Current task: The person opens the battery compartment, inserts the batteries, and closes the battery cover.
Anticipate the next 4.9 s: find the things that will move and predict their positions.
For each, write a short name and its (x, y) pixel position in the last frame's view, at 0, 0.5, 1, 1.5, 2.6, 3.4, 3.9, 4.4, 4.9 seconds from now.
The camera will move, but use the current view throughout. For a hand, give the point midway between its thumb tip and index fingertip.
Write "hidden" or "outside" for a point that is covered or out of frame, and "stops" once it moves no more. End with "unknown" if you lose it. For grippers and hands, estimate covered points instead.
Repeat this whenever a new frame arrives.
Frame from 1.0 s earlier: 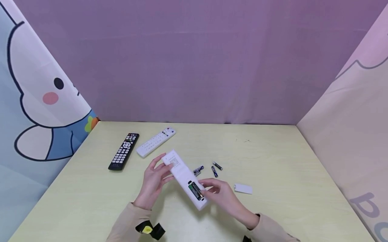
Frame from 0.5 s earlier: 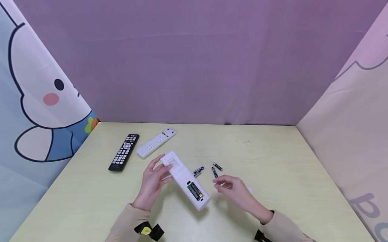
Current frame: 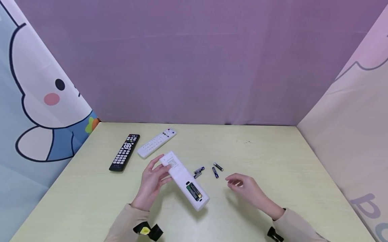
white battery cover: (245, 189) (245, 189) (240, 189) (240, 189) (235, 185) (229, 182) (224, 179) (217, 176) (211, 178)
right hand: (226, 184) (233, 185) (235, 188) (235, 190) (231, 184) (225, 180) (221, 177) (216, 175) (209, 178)

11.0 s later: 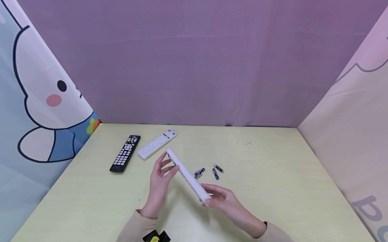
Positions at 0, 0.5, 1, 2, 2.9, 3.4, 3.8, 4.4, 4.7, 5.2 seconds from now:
white remote with blue and red buttons: (188, 176) (188, 179) (187, 181) (178, 175) (167, 163) (170, 163) (172, 160) (173, 165) stops
left hand: (171, 160) (172, 161) (173, 162) (169, 155) (176, 147) (180, 152) (182, 153) (184, 158) stops
right hand: (202, 193) (200, 196) (199, 197) (212, 194) (226, 186) (230, 185) stops

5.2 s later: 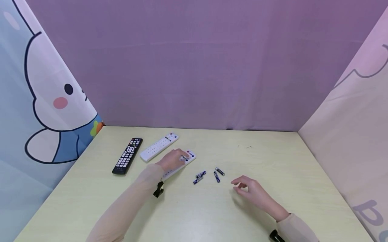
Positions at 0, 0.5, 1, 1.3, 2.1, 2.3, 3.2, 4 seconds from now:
white remote with QR label: (159, 147) (159, 147) (159, 147) (159, 147) (161, 145) (161, 145) (162, 146) (171, 138)
left hand: (186, 160) (178, 154) (167, 149) (160, 147) (154, 151) (154, 152) (154, 153) (160, 147)

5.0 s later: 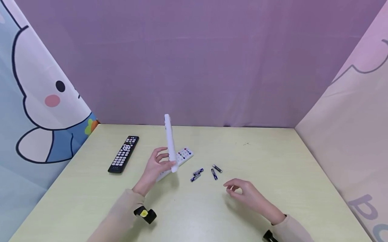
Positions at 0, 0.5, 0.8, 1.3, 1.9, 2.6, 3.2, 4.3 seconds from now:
white remote with QR label: (170, 143) (172, 151) (176, 153) (178, 155) (181, 158) (183, 161) (184, 167) (186, 169)
left hand: (169, 156) (173, 159) (176, 159) (178, 159) (182, 162) (177, 157) (164, 149) (165, 153)
right hand: (225, 190) (216, 195) (211, 194) (203, 183) (199, 180) (201, 182) (202, 189) (203, 191)

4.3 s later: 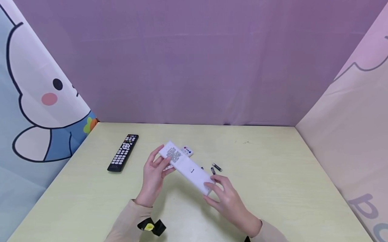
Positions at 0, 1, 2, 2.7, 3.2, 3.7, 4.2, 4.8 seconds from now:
white remote with QR label: (186, 168) (190, 171) (192, 173) (192, 173) (190, 174) (190, 175) (188, 176) (184, 176)
white battery cover: (199, 179) (203, 185) (204, 186) (205, 187) (206, 185) (207, 183) (213, 176) (224, 174)
left hand: (165, 152) (172, 156) (175, 159) (175, 159) (171, 159) (171, 160) (168, 160) (163, 160)
right hand: (204, 190) (198, 188) (199, 190) (201, 190) (203, 187) (203, 185) (209, 178) (222, 175)

